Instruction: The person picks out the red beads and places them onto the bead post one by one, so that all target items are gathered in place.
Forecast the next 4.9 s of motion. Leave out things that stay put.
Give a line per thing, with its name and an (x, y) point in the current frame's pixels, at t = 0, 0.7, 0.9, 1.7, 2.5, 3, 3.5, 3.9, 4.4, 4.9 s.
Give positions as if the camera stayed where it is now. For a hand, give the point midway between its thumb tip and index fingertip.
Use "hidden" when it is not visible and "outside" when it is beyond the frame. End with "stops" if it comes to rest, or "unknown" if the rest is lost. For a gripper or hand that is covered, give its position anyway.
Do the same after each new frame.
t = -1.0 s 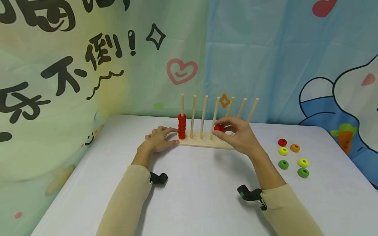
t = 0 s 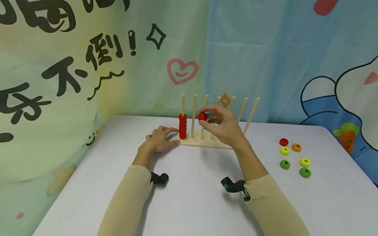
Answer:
red bead: (203, 117) (192, 110) (189, 106) (183, 96) (183, 113) stops
right hand: (205, 118) (195, 111) (193, 107) (186, 97) (185, 95) (184, 98) (191, 108) (205, 112) (217, 118) (228, 123)

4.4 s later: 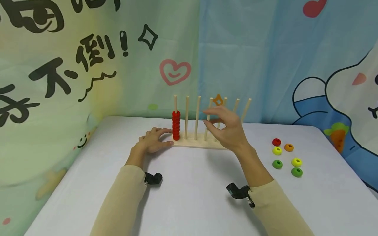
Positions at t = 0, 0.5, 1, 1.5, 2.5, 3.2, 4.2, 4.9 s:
right hand: (209, 119) (220, 124) (240, 128) (259, 130) (270, 132) (271, 134) (272, 137) (277, 132)

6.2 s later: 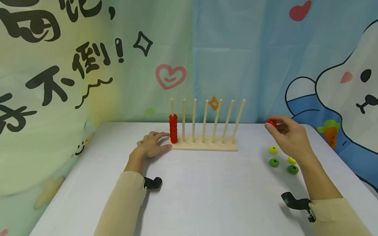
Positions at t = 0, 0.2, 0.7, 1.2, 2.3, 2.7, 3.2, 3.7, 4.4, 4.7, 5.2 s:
red bead: (272, 123) (270, 121) (255, 121) (248, 115) (225, 120) (216, 119) (202, 118) (189, 117) (181, 108) (175, 105) (171, 101)
right hand: (269, 123) (267, 121) (252, 121) (248, 115) (225, 121) (216, 119) (203, 119) (191, 118) (182, 110) (178, 107) (173, 102)

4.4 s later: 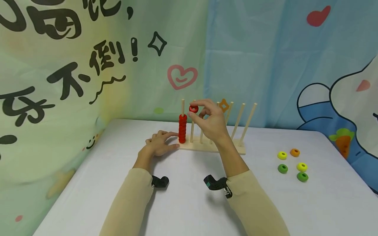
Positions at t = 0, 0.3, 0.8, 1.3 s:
red bead: (194, 109) (188, 106) (184, 101) (183, 99)
right hand: (194, 111) (190, 107) (186, 102) (184, 100)

